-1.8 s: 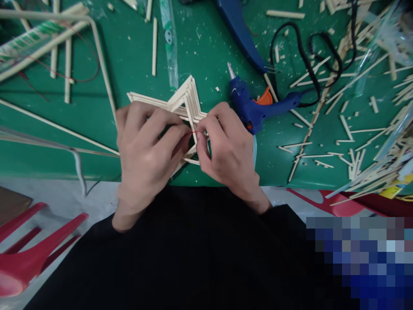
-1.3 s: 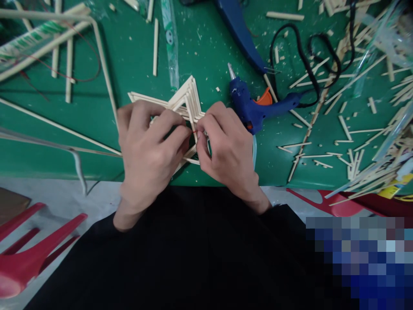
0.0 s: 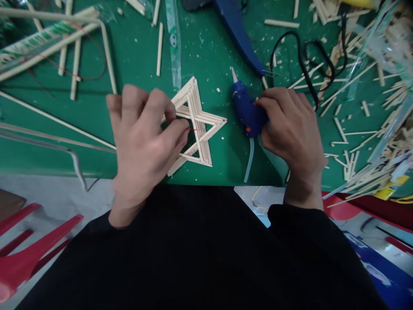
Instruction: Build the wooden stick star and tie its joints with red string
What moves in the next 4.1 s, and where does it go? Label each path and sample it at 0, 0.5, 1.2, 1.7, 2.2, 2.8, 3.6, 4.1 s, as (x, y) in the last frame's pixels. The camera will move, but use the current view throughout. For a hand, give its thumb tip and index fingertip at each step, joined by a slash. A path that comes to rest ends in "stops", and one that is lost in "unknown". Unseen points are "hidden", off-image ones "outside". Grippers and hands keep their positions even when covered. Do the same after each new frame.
blue hot glue gun: (252, 111) (283, 130) (266, 135) (264, 134) (265, 136) (266, 135) (263, 134) (263, 133)
left hand: (182, 128)/(183, 131) (179, 136)/(179, 135) (179, 140)/(184, 137) (178, 139)/(182, 138) (177, 138)/(178, 134) (177, 140)/(182, 137) (176, 134)/(181, 134) (176, 135)/(182, 133)
right hand: (264, 116)/(253, 104) (254, 140)/(263, 140) (243, 146)/(270, 147) (242, 145)/(270, 145) (243, 148)/(274, 148) (243, 146)/(272, 147) stops

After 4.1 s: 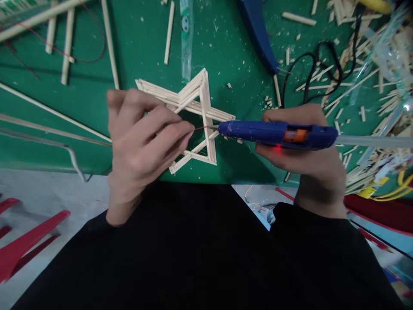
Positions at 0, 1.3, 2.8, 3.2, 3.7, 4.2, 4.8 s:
blue hot glue gun: (276, 133) (275, 132) (275, 151) (342, 162) (268, 120) (259, 118) (258, 118)
short red string: (199, 127) (199, 127) (197, 126) (201, 125) (207, 124) (213, 113) (204, 122)
left hand: (184, 132)/(192, 130) (181, 129)/(187, 127) (156, 139)/(195, 125) unknown
right hand: (258, 146)/(287, 147) (256, 146)/(286, 145) (261, 158)/(271, 159) (322, 169)/(323, 164) (281, 124)/(272, 117) (273, 131)/(263, 115) (266, 136)/(259, 114)

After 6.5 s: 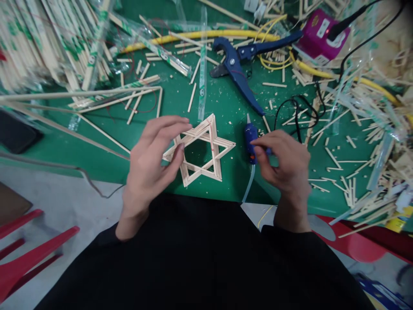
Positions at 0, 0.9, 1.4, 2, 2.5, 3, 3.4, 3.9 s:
left hand: (181, 145)/(194, 128) (152, 109)/(162, 78) unknown
right hand: (254, 147)/(249, 147) (324, 55)/(314, 49) outside (278, 18)/(262, 19) outside outside unknown

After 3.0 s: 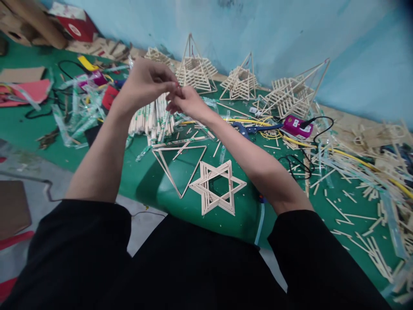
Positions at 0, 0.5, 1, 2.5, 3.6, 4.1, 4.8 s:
long red string: (177, 89) (188, 80) (204, 89) (241, 90) (250, 143) (247, 160) (229, 175)
left hand: (182, 87)/(174, 84) (165, 73)/(153, 77) unknown
right hand: (159, 96)/(167, 102) (215, 68)/(220, 89) (252, 92)/(260, 108) (264, 99)/(271, 118) (255, 123)/(257, 143) (251, 157)/(246, 173) (223, 155)/(220, 163)

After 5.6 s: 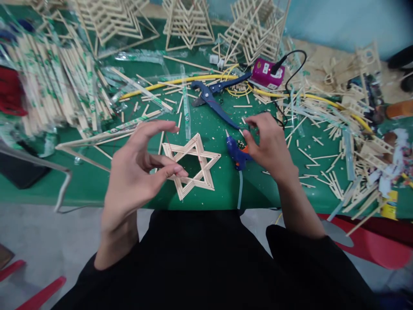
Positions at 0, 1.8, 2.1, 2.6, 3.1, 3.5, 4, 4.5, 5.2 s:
blue pipe cutter: (213, 96) hidden (195, 147) (196, 144) (198, 138) (191, 134) (203, 129) (211, 125) (210, 123)
long red string: (177, 150) (160, 146) (167, 151) (175, 149) (176, 146) (173, 139) (174, 132) (179, 128) (176, 129)
left hand: (185, 160)/(177, 127) (183, 175)/(163, 111) (183, 173)/(172, 120) (173, 153)/(172, 156) (167, 153)/(170, 156) (152, 155)/(166, 158) (146, 154)/(162, 151) (155, 144)/(167, 143) (159, 141)/(167, 149)

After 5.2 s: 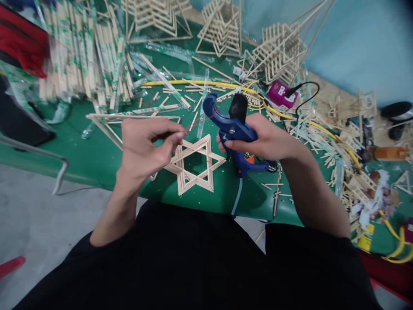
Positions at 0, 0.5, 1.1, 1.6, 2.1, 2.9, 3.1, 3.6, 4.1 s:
blue pipe cutter: (232, 125) (231, 126) (229, 128) (232, 129) (269, 77) (218, 95) stops
long red string: (199, 124) (198, 124) (196, 125) (196, 125) (193, 126) (213, 56) (214, 62) (218, 123) (222, 146)
left hand: (180, 131)/(186, 140) (180, 134)/(185, 139) (173, 133)/(181, 140) (168, 134)/(181, 137) (174, 124)/(187, 127) (205, 57)/(225, 42) (197, 33)/(219, 26) (210, 124)/(200, 127) (202, 155)/(210, 138)
right hand: (218, 151)/(232, 146) (218, 154)/(233, 146) (217, 154)/(228, 149) (223, 155)/(227, 149) (235, 113)/(252, 117) (239, 29)/(202, 43) (230, 71)/(205, 93) (246, 111)/(232, 127) (229, 148)/(222, 156)

